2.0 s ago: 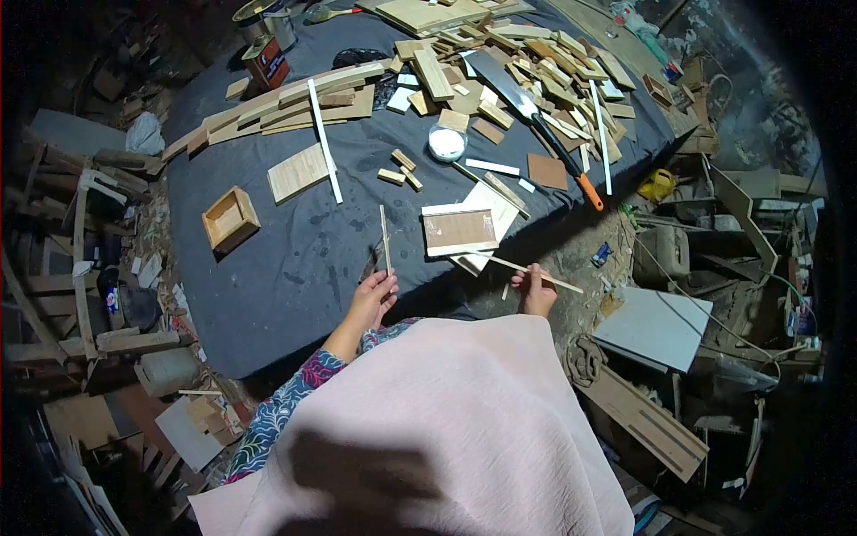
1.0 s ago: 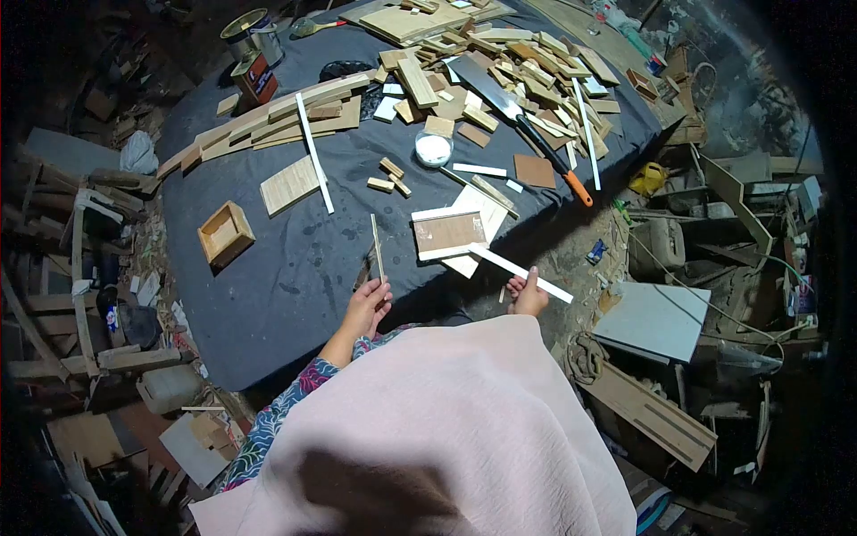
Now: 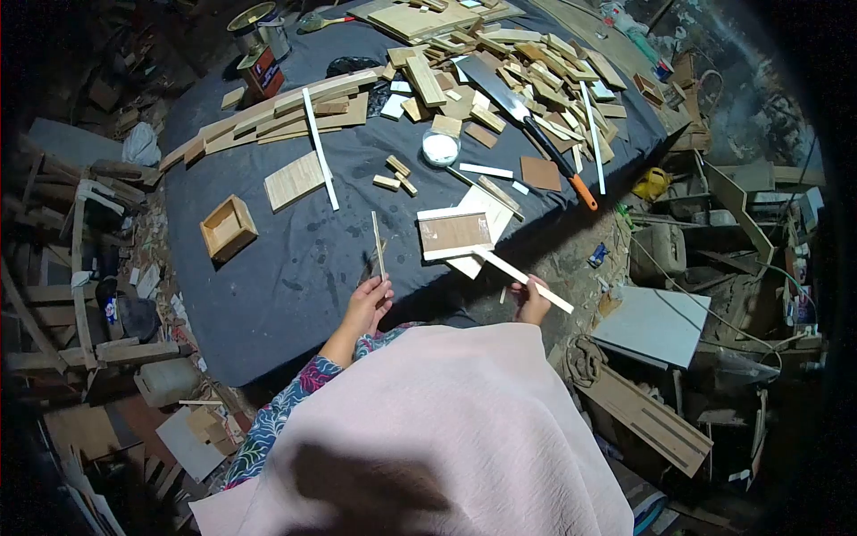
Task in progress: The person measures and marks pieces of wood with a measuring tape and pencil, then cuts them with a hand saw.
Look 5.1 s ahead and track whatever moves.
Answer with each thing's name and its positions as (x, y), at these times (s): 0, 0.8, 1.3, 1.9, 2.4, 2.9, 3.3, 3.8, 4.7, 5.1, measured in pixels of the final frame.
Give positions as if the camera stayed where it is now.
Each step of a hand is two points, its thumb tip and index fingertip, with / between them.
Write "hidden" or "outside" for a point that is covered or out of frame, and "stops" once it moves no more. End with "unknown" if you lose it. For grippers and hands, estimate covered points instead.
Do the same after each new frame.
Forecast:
long flat glue-spreading stick: (525, 280) (538, 271) (474, 162) (543, 245) (527, 275) (533, 274) (524, 274) (522, 272) (541, 259) (496, 162)
short white-faced wood strip: (379, 249) (375, 252) (348, 253) (362, 247) (376, 249) (368, 254) (369, 254) (368, 255) (365, 252) (366, 246)
left hand: (385, 283)/(387, 277) (381, 285)/(383, 279) (362, 284)/(364, 278) (373, 279)/(375, 274) (382, 283)/(384, 278) (375, 288)/(378, 282) (374, 288)/(378, 282) (375, 289)/(378, 282) (372, 286)/(375, 280) (375, 278)/(376, 273)
right hand: (531, 279)/(530, 275) (546, 274)/(544, 268) (466, 152)/(466, 149) (542, 240)/(537, 234) (539, 278)/(536, 273) (542, 279)/(540, 272) (538, 272)/(528, 279) (530, 266)/(520, 276) (556, 255)/(548, 266) (493, 161)/(491, 156)

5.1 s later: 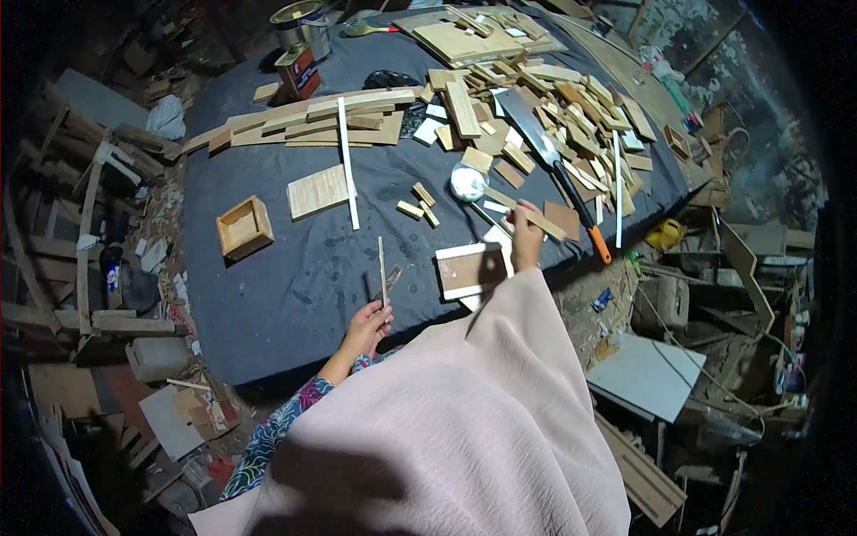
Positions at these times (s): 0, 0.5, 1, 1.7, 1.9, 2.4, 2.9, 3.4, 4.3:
long flat glue-spreading stick: (522, 210) (531, 226) (542, 309) (553, 310) (550, 310) (547, 317) (542, 319) (540, 315) (545, 310)
right hand: (519, 209)/(518, 203) (544, 235)/(541, 228) (551, 313)/(552, 307) (560, 314)/(561, 308) (556, 318)/(559, 311) (552, 326)/(555, 322) (547, 328)/(552, 322) (549, 324)/(554, 320) (553, 318)/(556, 313)

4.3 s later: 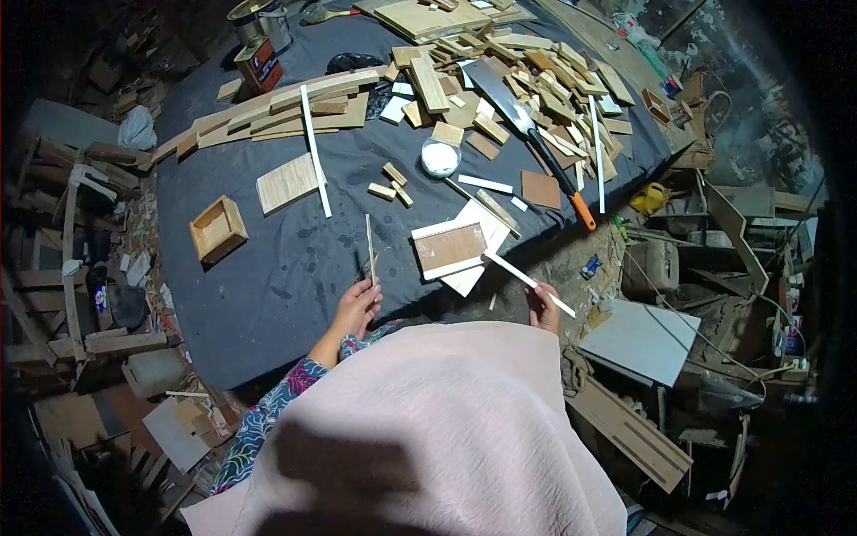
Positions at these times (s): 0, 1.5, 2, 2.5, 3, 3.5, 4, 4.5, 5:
long flat glue-spreading stick: (530, 283) (488, 172) stops
short white-faced wood strip: (371, 252) (453, 263) stops
left hand: (375, 287)/(377, 280) (428, 280)/(428, 268) (438, 273)/(439, 263) (428, 271)/(424, 257) (426, 282)/(424, 274) (425, 277)/(423, 270) stops
right hand: (539, 290)/(542, 285) (513, 244)/(512, 239) (499, 257)/(498, 255) (493, 255)/(495, 253) (494, 259)/(496, 257) (492, 256)/(492, 255) (490, 254)/(490, 254) (492, 254)/(491, 258) (491, 256)/(492, 263)

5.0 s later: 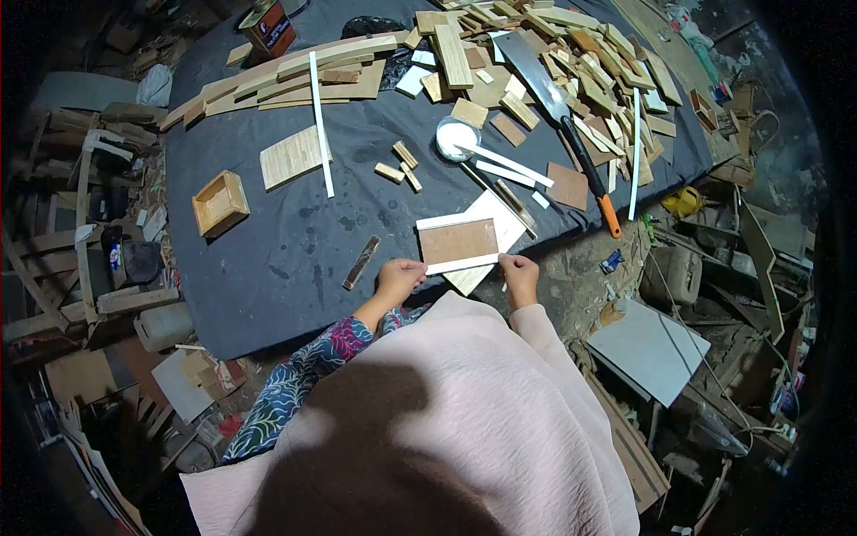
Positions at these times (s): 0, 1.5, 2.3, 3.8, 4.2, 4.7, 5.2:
short white-faced wood strip: (462, 264) (439, 253) (440, 256) (436, 244) stops
left hand: (423, 266)/(424, 268) (422, 238)/(415, 226) (423, 225)/(415, 216) (437, 286)/(435, 251) (440, 287)/(435, 249) (437, 278)/(428, 267) (433, 273)/(429, 266)
right hand: (501, 256)/(501, 263) (503, 259)/(504, 257) (469, 279)/(478, 271) (482, 283)/(490, 264) (480, 282)/(490, 265) (482, 283)/(490, 273) (483, 281)/(488, 272)

